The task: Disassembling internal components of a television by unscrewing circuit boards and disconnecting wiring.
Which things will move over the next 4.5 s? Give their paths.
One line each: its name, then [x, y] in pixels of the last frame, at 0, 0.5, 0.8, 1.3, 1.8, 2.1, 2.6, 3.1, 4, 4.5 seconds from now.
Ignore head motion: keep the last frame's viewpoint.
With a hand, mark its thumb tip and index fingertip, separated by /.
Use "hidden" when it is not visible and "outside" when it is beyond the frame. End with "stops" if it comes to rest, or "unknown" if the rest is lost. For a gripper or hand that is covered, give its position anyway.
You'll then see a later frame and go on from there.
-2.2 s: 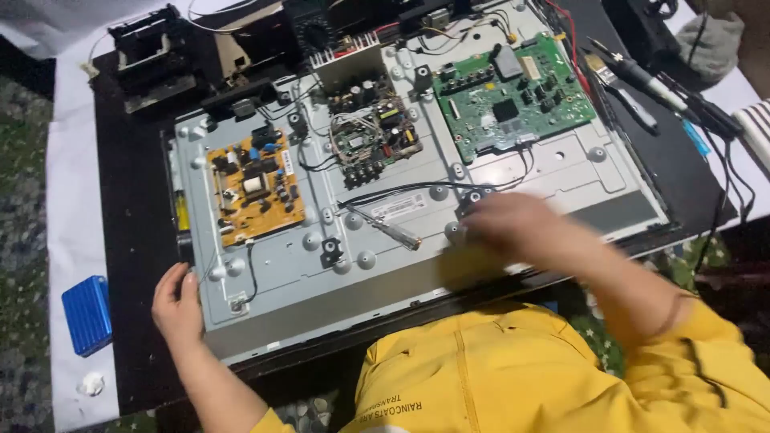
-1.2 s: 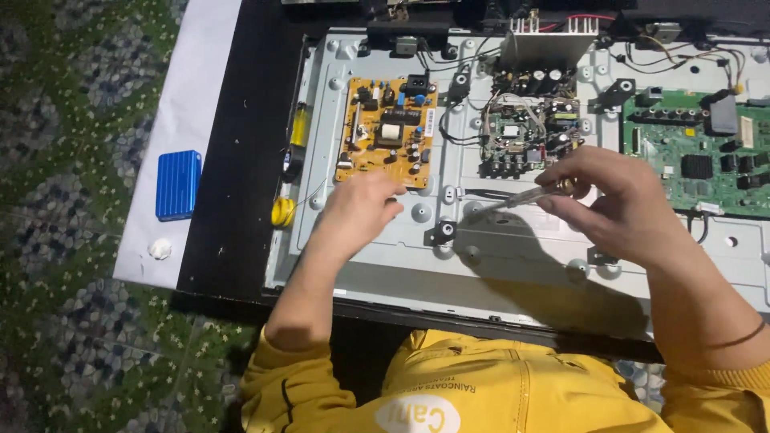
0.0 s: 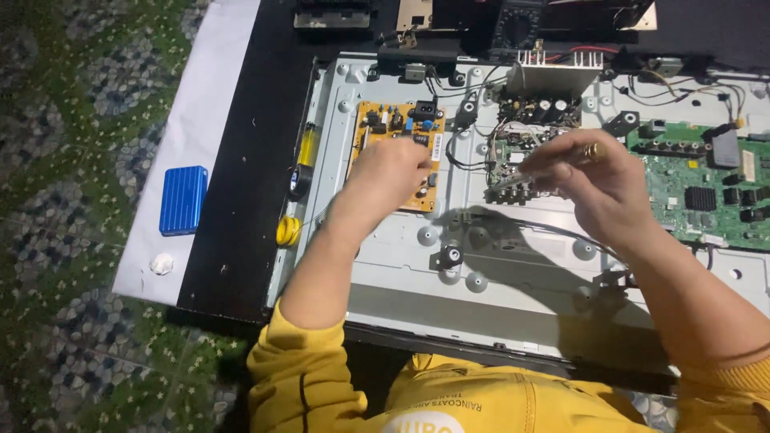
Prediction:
clear tester screwdriver with gold cap: [547, 172] [470, 90] [498, 108] [464, 78] [449, 74] [448, 72] [451, 72] [452, 70] [446, 83] [451, 76]
left hand: [429, 167]/[423, 173] [428, 103]/[430, 89] [413, 222]/[422, 230] [421, 236]/[423, 226] [424, 106]/[435, 89] [426, 113]/[439, 106] [437, 102]/[454, 93] [448, 100]/[450, 103] [466, 92]/[451, 93] [459, 82]/[461, 82]
right hand: [552, 169]/[546, 151] [459, 91]/[460, 81] [494, 120]/[489, 103] [465, 76]/[462, 63] [445, 79]/[442, 71] [442, 78]/[439, 72] [441, 85]/[441, 73] [447, 88]/[442, 57] [445, 53]/[450, 44] [452, 63]/[467, 49]

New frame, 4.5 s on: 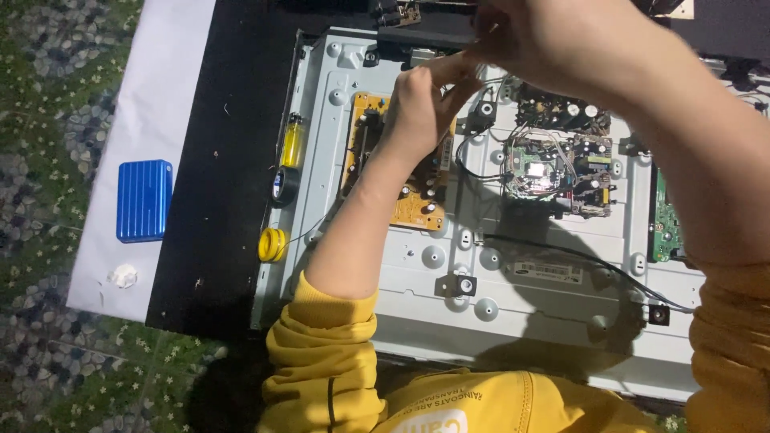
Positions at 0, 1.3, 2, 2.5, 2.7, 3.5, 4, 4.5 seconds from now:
clear tester screwdriver with gold cap: [472, 70] [476, 62] [476, 61] [480, 55] [481, 55] [469, 74] [462, 68] [423, 43]
left hand: [483, 80]/[484, 79] [482, 83]/[472, 47] [489, 86]/[495, 67] [481, 88]/[493, 51] [480, 89]/[487, 52] [457, 88]/[466, 26] [356, 65]/[363, 50] [333, 83]/[354, 56]
right hand: [474, 54]/[493, 37] [480, 40]/[477, 38] [480, 51]/[487, 38] [481, 52]/[489, 42] [467, 66]/[500, 36] [489, 37]/[496, 32] [461, 60]/[479, 87] [415, 67]/[412, 47]

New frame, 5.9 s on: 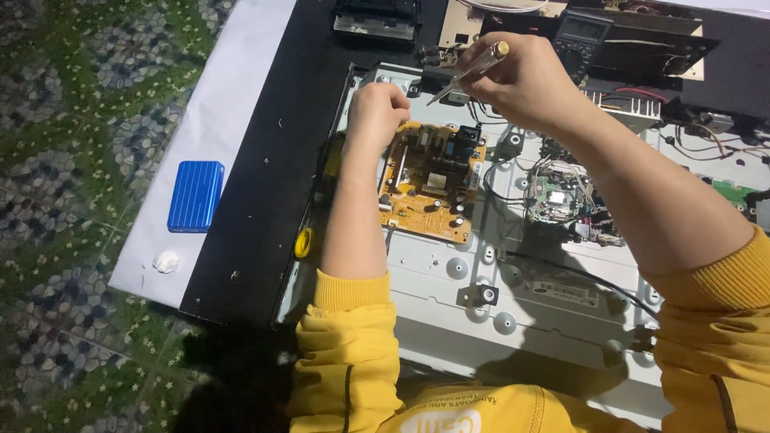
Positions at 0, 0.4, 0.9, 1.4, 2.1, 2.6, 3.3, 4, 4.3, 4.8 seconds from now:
clear tester screwdriver with gold cap: [468, 73] [469, 71] [448, 79] [438, 87] [432, 95] [431, 94] [428, 95] [445, 85] [449, 83] [441, 92]
right hand: [459, 85]/[461, 72] [461, 80]/[464, 70] [442, 89]/[447, 75] [433, 99]/[436, 80] [428, 105]/[430, 92] [425, 107]/[425, 93] [423, 108]/[423, 90] [440, 98]/[441, 78] [446, 95]/[445, 78] [437, 103]/[438, 87]

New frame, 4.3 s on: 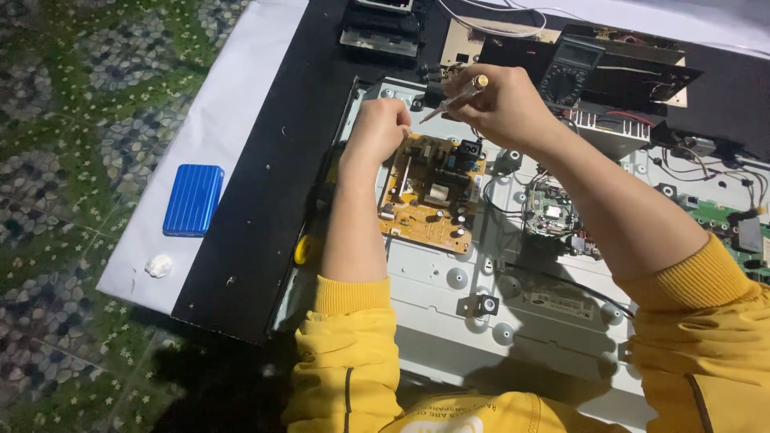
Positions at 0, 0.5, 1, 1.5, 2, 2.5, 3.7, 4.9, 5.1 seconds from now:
clear tester screwdriver with gold cap: [452, 101] [444, 108] [442, 112] [439, 110] [436, 111] [433, 111] [418, 99] [411, 94] [411, 94]
left hand: [403, 130]/[409, 131] [402, 132]/[405, 136] [398, 132]/[407, 136] [399, 132]/[408, 136] [402, 131]/[407, 134] [398, 133]/[405, 130] [392, 128]/[412, 93] [408, 128]/[408, 128] [410, 127]/[413, 125]
right hand: [449, 112]/[449, 96] [441, 119]/[442, 104] [437, 122]/[437, 107] [435, 120]/[435, 108] [430, 119]/[431, 107] [425, 120]/[428, 108] [412, 106]/[421, 105] [405, 104]/[415, 94] [408, 91]/[403, 74]

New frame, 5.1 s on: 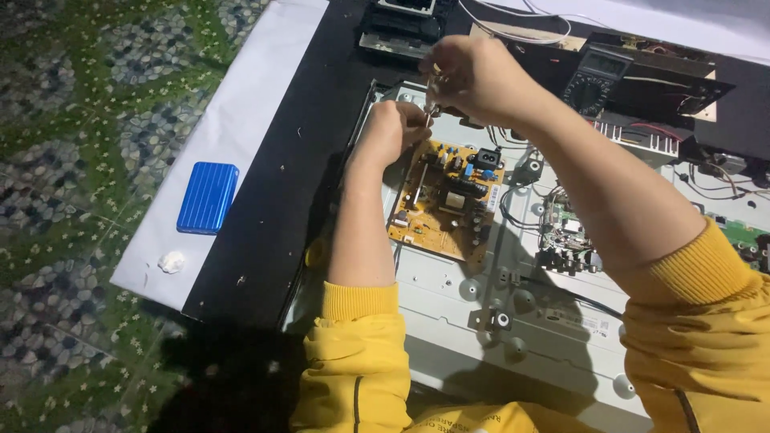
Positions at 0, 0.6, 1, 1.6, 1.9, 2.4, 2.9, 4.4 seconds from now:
left hand: [428, 130]/[432, 128] [440, 126]/[430, 113] [420, 114]/[439, 119] [433, 111]/[443, 102] [448, 107]/[438, 106] [429, 86]/[444, 96] [455, 112]/[448, 96] [463, 107]/[451, 80]
right hand: [430, 93]/[425, 76] [425, 86]/[449, 82] [431, 83]/[422, 79] [431, 81]/[431, 77] [423, 94]/[442, 73] [439, 99]/[435, 57] [452, 87]/[460, 83] [428, 87]/[459, 81]

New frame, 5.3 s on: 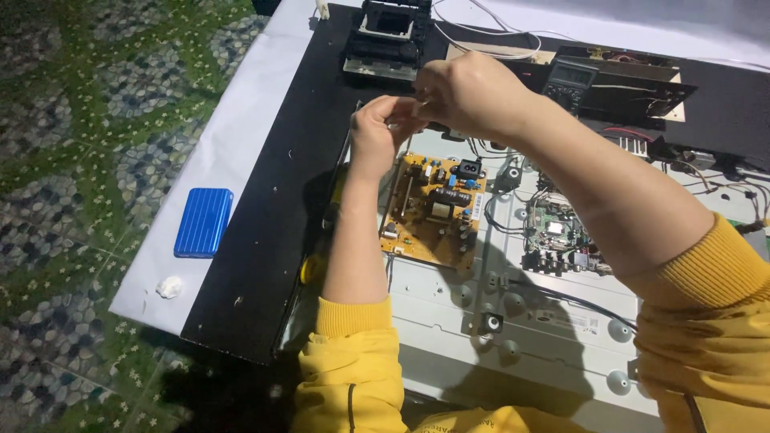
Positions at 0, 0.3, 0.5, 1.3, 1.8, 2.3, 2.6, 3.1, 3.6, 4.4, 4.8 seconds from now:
left hand: [420, 115]/[426, 107] [437, 123]/[428, 102] [421, 114]/[422, 111] [388, 102]/[413, 99] [429, 114]/[425, 108] [424, 118]/[424, 100] [403, 104]/[422, 106] [404, 102]/[422, 107] [420, 111]/[422, 101] [431, 114]/[426, 112] [417, 127]/[432, 109]
right hand: [409, 112]/[425, 92] [408, 97]/[427, 97] [413, 99]/[429, 90] [394, 112]/[401, 88] [401, 102]/[434, 87] [401, 108]/[432, 96] [391, 106]/[415, 79] [393, 96]/[435, 92] [404, 101]/[436, 90] [416, 105]/[436, 110] [406, 117]/[437, 104]

